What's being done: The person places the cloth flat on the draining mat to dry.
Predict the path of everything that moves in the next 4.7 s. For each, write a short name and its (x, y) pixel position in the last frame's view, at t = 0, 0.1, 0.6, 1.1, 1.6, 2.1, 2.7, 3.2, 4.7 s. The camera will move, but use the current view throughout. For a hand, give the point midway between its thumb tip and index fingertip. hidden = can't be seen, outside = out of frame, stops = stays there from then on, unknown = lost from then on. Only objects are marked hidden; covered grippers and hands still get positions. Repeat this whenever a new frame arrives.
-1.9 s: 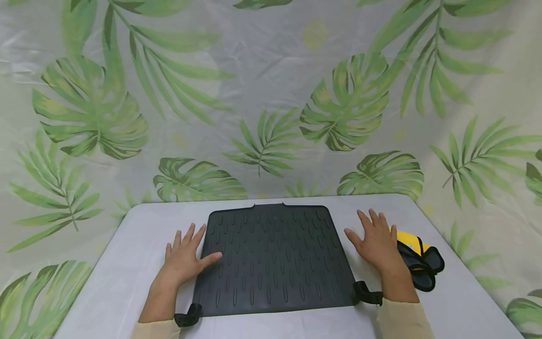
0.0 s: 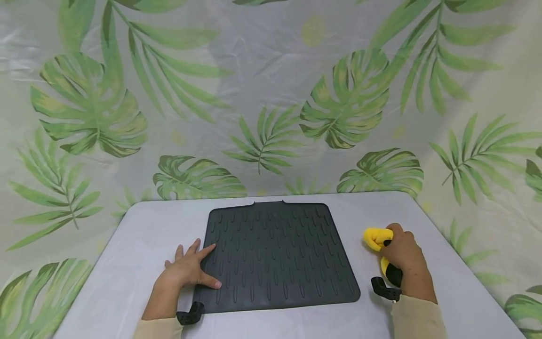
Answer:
yellow and dark gray cloth: (386, 250) (387, 248) (387, 226) (375, 220) (357, 222) (352, 220) (341, 220) (333, 220) (314, 223)
right hand: (386, 239) (388, 236) (391, 220) (380, 214) (362, 215) (356, 214) (347, 215) (338, 216) (320, 220)

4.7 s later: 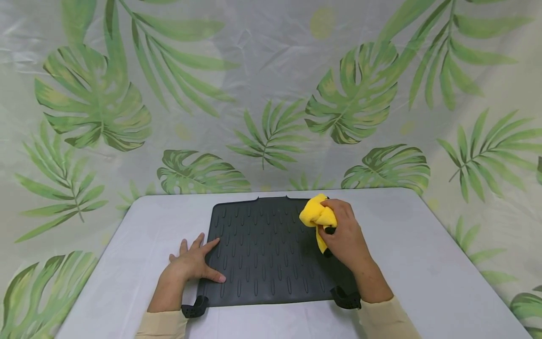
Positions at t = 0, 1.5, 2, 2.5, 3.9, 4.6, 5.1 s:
yellow and dark gray cloth: (318, 219) (300, 224) (297, 225) (288, 230) (278, 239) (274, 244) (273, 249)
right hand: (324, 217) (306, 223) (302, 225) (294, 230) (283, 239) (279, 243) (277, 248)

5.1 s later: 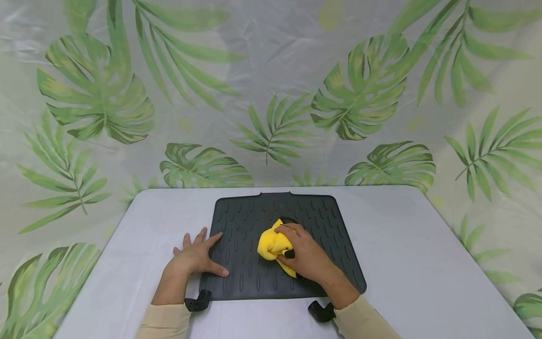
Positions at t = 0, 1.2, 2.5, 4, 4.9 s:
right hand: (280, 244) (279, 245) (305, 233) (290, 262) (293, 264)

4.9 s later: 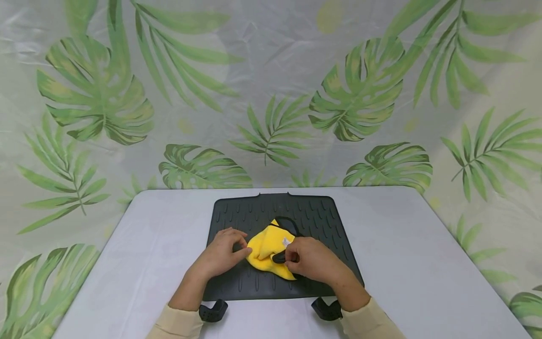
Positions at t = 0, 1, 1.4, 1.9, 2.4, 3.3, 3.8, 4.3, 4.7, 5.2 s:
right hand: (291, 264) (303, 251) (305, 249) (303, 244) (294, 254) (298, 244) (297, 242) (300, 238) (300, 239) (295, 243)

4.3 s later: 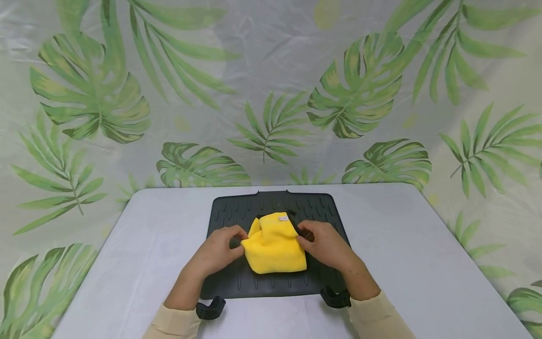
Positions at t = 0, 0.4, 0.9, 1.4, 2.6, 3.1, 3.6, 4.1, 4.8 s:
left hand: (250, 243) (249, 242) (254, 245) (270, 242) (251, 235) (252, 242) (245, 230) (257, 241) (251, 239)
right hand: (298, 236) (298, 237) (294, 241) (284, 248) (300, 233) (303, 236) (300, 229) (295, 236) (305, 227)

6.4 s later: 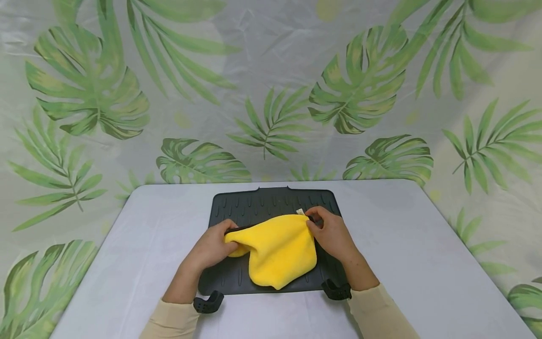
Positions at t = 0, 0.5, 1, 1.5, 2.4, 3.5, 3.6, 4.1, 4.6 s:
yellow and dark gray cloth: (277, 250) (277, 253) (278, 254) (279, 247) (277, 239) (281, 246) (281, 245) (278, 241) (277, 236)
left hand: (242, 238) (248, 239) (251, 233) (250, 233) (238, 230) (254, 232) (253, 230) (248, 222) (245, 223)
right hand: (309, 218) (303, 222) (298, 235) (301, 222) (313, 213) (318, 227) (321, 233) (316, 229) (317, 224)

